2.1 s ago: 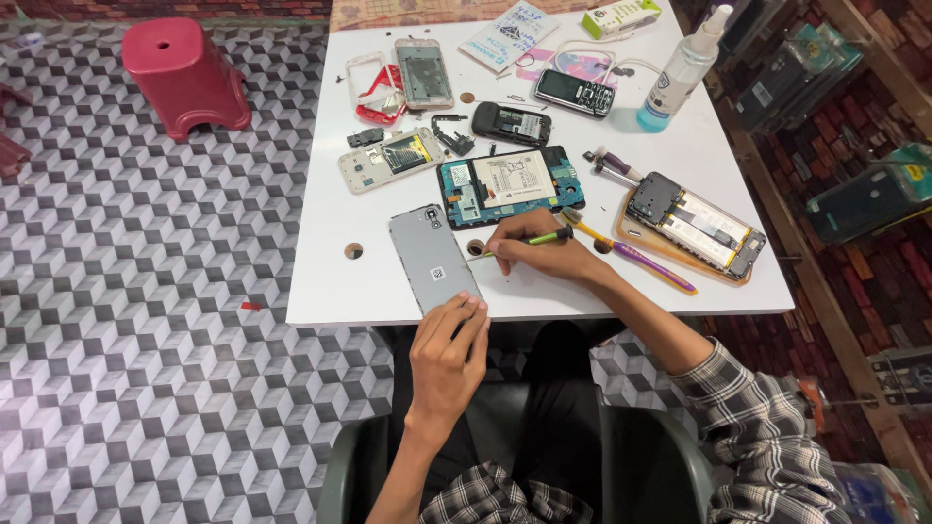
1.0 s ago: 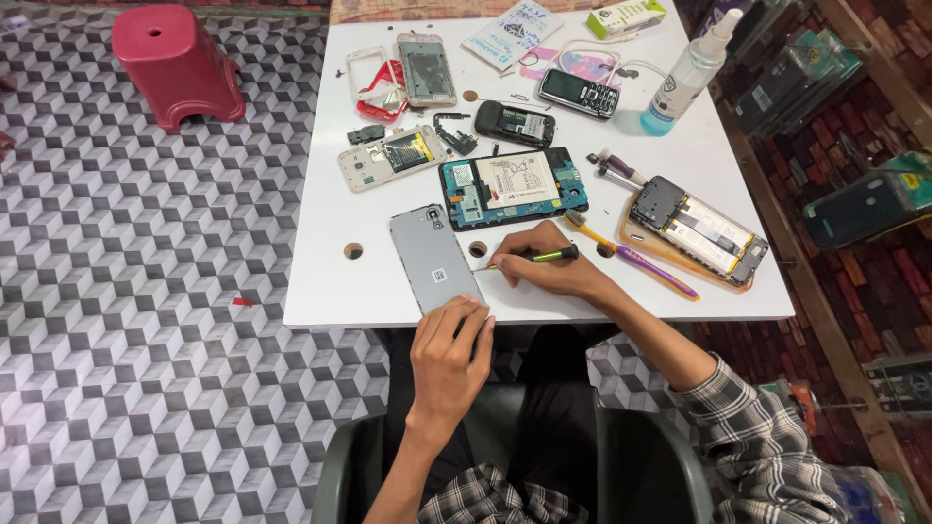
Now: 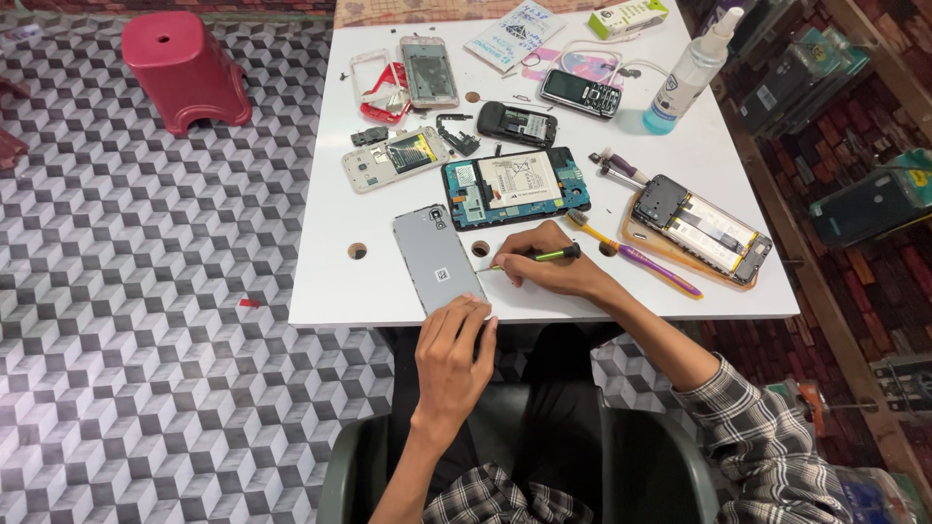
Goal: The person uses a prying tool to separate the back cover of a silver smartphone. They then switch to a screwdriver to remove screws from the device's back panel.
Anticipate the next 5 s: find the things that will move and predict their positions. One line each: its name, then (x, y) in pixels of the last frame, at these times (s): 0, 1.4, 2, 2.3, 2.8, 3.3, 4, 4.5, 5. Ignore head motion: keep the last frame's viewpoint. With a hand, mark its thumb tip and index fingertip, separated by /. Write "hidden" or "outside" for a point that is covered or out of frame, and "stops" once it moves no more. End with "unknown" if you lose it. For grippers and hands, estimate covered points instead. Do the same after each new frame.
green and black screwdriver: (530, 259) (498, 282) (548, 299) (526, 324) (524, 319) (531, 316) (550, 329) (555, 281) (557, 279)
left hand: (489, 320)/(485, 307) (487, 319)/(483, 315) (483, 316)/(478, 303) (477, 315)/(478, 309) (470, 315)/(475, 305) (489, 338)/(486, 332) (446, 340)/(446, 346) (372, 275)/(368, 284) (371, 264)/(365, 267)
right hand: (504, 262)/(501, 271) (493, 289)/(477, 275) (515, 300)/(519, 296) (490, 323)/(489, 314) (484, 328)/(486, 307) (490, 330)/(494, 305) (508, 338)/(507, 317) (524, 267)/(515, 265) (525, 271)/(530, 275)

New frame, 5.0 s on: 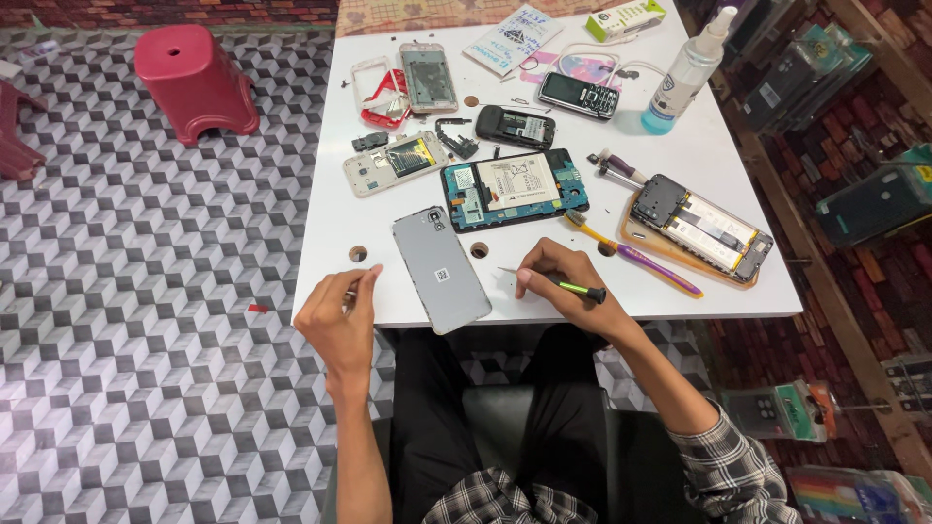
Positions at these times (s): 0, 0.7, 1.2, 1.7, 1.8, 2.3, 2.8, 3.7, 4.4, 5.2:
silver smartphone back cover: (441, 271) (441, 271) (441, 271) (433, 277) (430, 276) (413, 284) stops
green and black screwdriver: (553, 282) (549, 283) (552, 285) (547, 285) (548, 285) (505, 289) (500, 281) stops
left hand: (368, 270)/(362, 272) (368, 274)/(369, 260) (379, 279)/(377, 262) (485, 315)/(477, 280) (467, 330)/(475, 289) (449, 337)/(446, 302) (455, 327)/(445, 307) (451, 323)/(440, 299) (453, 322)/(439, 289) (452, 322)/(438, 290)
right hand: (521, 275)/(527, 279) (516, 283)/(519, 277) (517, 282)/(515, 274) (517, 284)/(517, 285) (516, 284)/(515, 286) (475, 290)/(476, 286) (470, 283)/(472, 285) (470, 283)/(478, 292) stops

